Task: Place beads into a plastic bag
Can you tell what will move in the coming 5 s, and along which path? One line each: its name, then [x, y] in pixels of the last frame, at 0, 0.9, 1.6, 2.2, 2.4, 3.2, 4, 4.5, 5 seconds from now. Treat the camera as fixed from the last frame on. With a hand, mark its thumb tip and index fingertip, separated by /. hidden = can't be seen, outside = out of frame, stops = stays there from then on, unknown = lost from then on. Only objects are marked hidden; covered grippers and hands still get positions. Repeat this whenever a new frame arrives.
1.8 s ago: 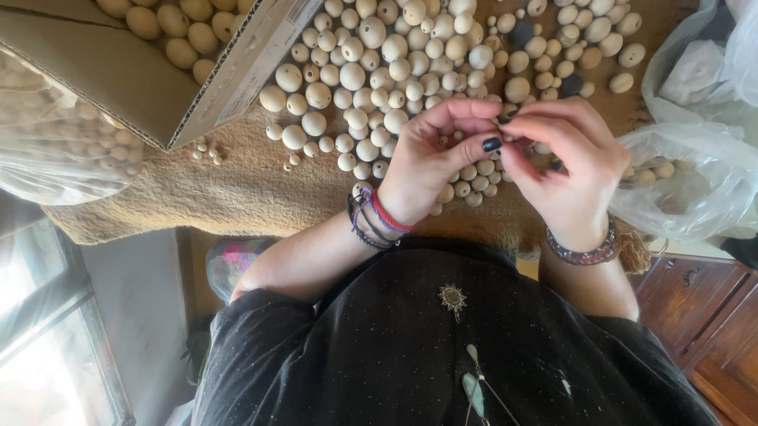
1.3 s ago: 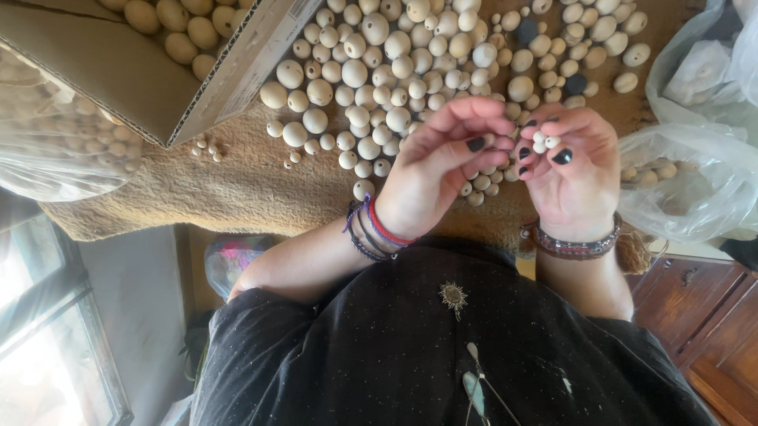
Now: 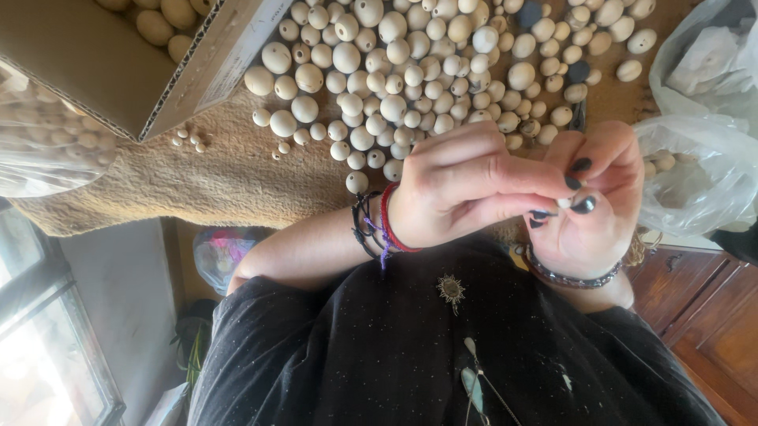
small wooden bead: [564, 202] [594, 178] [646, 209] [627, 227] [618, 214] [641, 221] [633, 230] [632, 239] [621, 232]
small wooden bead: hidden [578, 185] [632, 211] [618, 225] [611, 231] [595, 226] [595, 219] stops
left hand: [544, 213]/[560, 186] [582, 156]/[592, 129] [657, 191]/[689, 184] [605, 241]/[632, 229] [606, 244]/[610, 219] [596, 241]/[593, 212] [593, 231]/[593, 206] stops
right hand: [580, 197]/[582, 176] [591, 182]/[599, 175] [640, 222]/[642, 207] [626, 234]/[620, 218] [625, 224]/[626, 209] [648, 220]/[641, 212] [631, 230]/[640, 224] [626, 240]/[639, 240] [618, 232]/[629, 236]

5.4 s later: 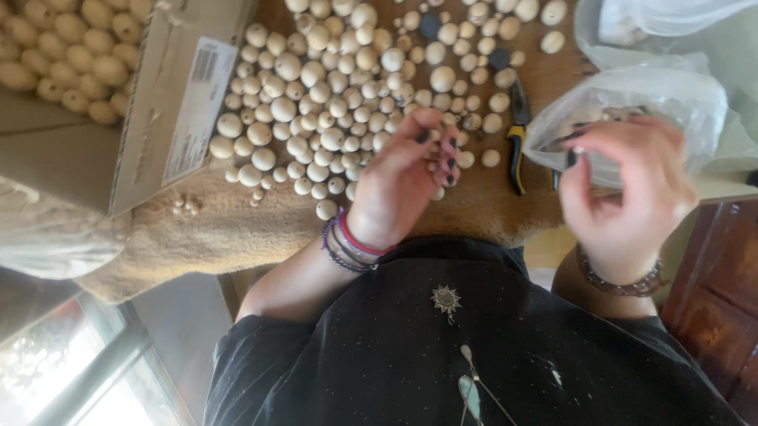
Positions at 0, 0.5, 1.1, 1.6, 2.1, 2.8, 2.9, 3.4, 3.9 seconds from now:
small wooden bead: hidden hidden hidden hidden [448, 179] [434, 159] [432, 156] [424, 146] [412, 137]
small wooden bead: hidden hidden hidden [392, 66] [460, 167] [452, 155] [450, 154] [446, 147] [477, 130]
left hand: [430, 145]/[441, 130] [390, 126]/[401, 148] [340, 128]/[353, 154] [332, 119]/[359, 131] [356, 135]/[394, 130] [417, 158]/[427, 131] [421, 157]/[429, 132] [412, 155]/[438, 136] [401, 145]/[425, 128]
right hand: [590, 142]/[578, 140] [585, 117]/[561, 113] [404, 19]/[390, 23] [394, 58]/[390, 57] [456, 177]/[442, 159] [431, 129]/[429, 123] [430, 129]/[423, 122] [443, 143]/[462, 125] [492, 131]/[482, 118]

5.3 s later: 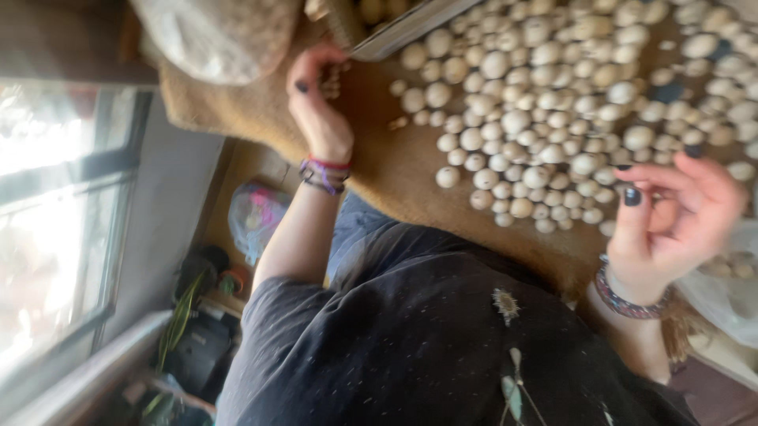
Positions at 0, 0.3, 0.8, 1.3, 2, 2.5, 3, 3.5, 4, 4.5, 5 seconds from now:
small wooden bead: hidden hidden hidden hidden hidden hidden [697, 249] [715, 248] [662, 228] [495, 177] [338, 92]
small wooden bead: hidden hidden hidden hidden [722, 137] [679, 214] [677, 211] [680, 196] [624, 197] [454, 173] hidden
small wooden bead: hidden hidden hidden hidden hidden [689, 230] [690, 227] [687, 214] [635, 210] [411, 179] hidden
left hand: [292, 94]/[343, 65] [497, 181]/[509, 149] outside outside [709, 143]/[732, 133] [674, 230]/[685, 211] [666, 230]/[685, 208] [662, 204]/[696, 193] [615, 215]/[648, 192] [457, 180]/[466, 164] [316, 95]/[313, 81]
right hand: [646, 180]/[687, 159] [730, 195]/[755, 185] [727, 199]/[745, 189] [694, 194]/[723, 181] [716, 214]/[731, 207] [675, 234]/[707, 237] [690, 238]/[716, 242] [705, 246]/[739, 250] [657, 225]/[677, 219] [491, 175]/[504, 170] [345, 91]/[337, 86]

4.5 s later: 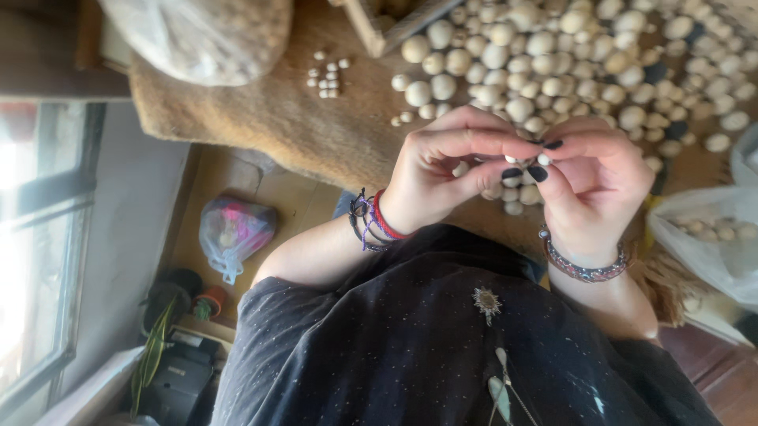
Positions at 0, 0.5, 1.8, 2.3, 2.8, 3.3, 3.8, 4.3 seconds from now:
small wooden bead: [544, 160] [351, 85] hidden hidden hidden hidden hidden hidden
pair of small wooden beads: hidden hidden hidden hidden hidden [732, 177] [722, 200] [743, 195]
left hand: [512, 166]/[525, 147] [328, 90]/[326, 74] outside outside unknown
right hand: [541, 158]/[552, 152] [358, 84]/[352, 78] [644, 171]/[645, 167] [636, 171]/[636, 170] [638, 177]/[639, 173] [746, 192]/[742, 171] [735, 197]/[724, 189] [743, 194]/[737, 187]

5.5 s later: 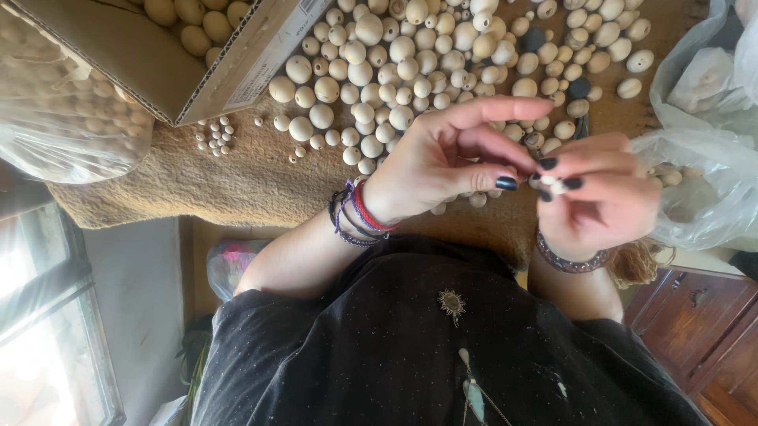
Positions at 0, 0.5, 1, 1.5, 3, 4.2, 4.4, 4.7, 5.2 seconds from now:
pair of small wooden beads: [553, 183] [570, 176] [557, 174] hidden hidden hidden hidden hidden hidden
small wooden bead: hidden hidden [526, 172] [485, 122] [532, 132] [521, 168] [520, 165] [539, 155] hidden
left hand: [510, 186]/[537, 104] [505, 181]/[520, 79] [522, 184]/[449, 98] [481, 115]/[479, 49] [490, 130]/[493, 81] [493, 157]/[500, 135] [492, 157]/[497, 129] [487, 154]/[482, 114] [464, 171]/[480, 154]
right hand: [543, 180]/[558, 184] [568, 178]/[595, 175] [555, 176]/[579, 168] [553, 137]/[543, 123] [539, 120]/[521, 146] [513, 168]/[539, 161] [512, 164]/[537, 156] [540, 156]/[524, 157] [482, 122]/[456, 124]

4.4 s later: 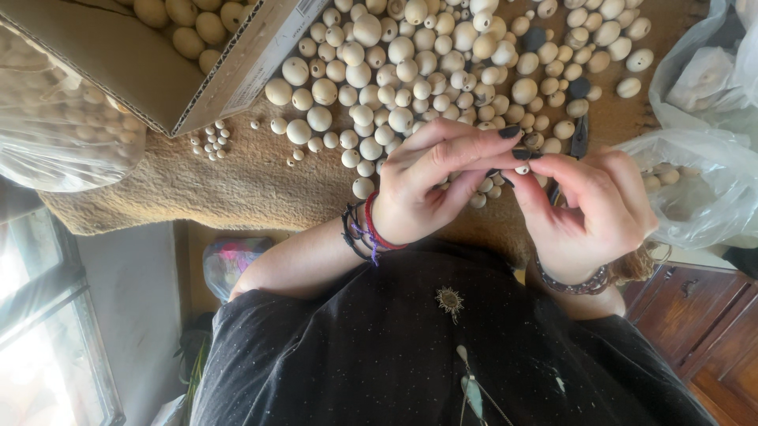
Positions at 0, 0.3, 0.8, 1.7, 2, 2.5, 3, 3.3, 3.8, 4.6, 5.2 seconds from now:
small wooden bead: [522, 169] [542, 159] hidden hidden hidden hidden hidden hidden hidden hidden hidden
large wooden bead: hidden hidden hidden hidden hidden hidden hidden hidden hidden [503, 192] [492, 171]
left hand: [495, 162]/[501, 136] [490, 159]/[485, 120] [468, 179]/[483, 162] [219, 163]/[159, 127] [243, 146]/[193, 122] [215, 143]/[203, 132] [288, 164]/[282, 150] [302, 170]/[296, 161] [336, 163]/[328, 144] [490, 198]/[507, 172] [492, 189]/[482, 154]
right hand: [514, 168]/[540, 160] [543, 161]/[527, 162] [483, 126]/[457, 128] [203, 153]/[200, 153] [254, 153]/[241, 154] [298, 147]/[288, 144] [338, 178]/[310, 161] [358, 169]/[344, 148] [431, 164]/[429, 143] [556, 209]/[609, 176] [572, 192]/[637, 150]

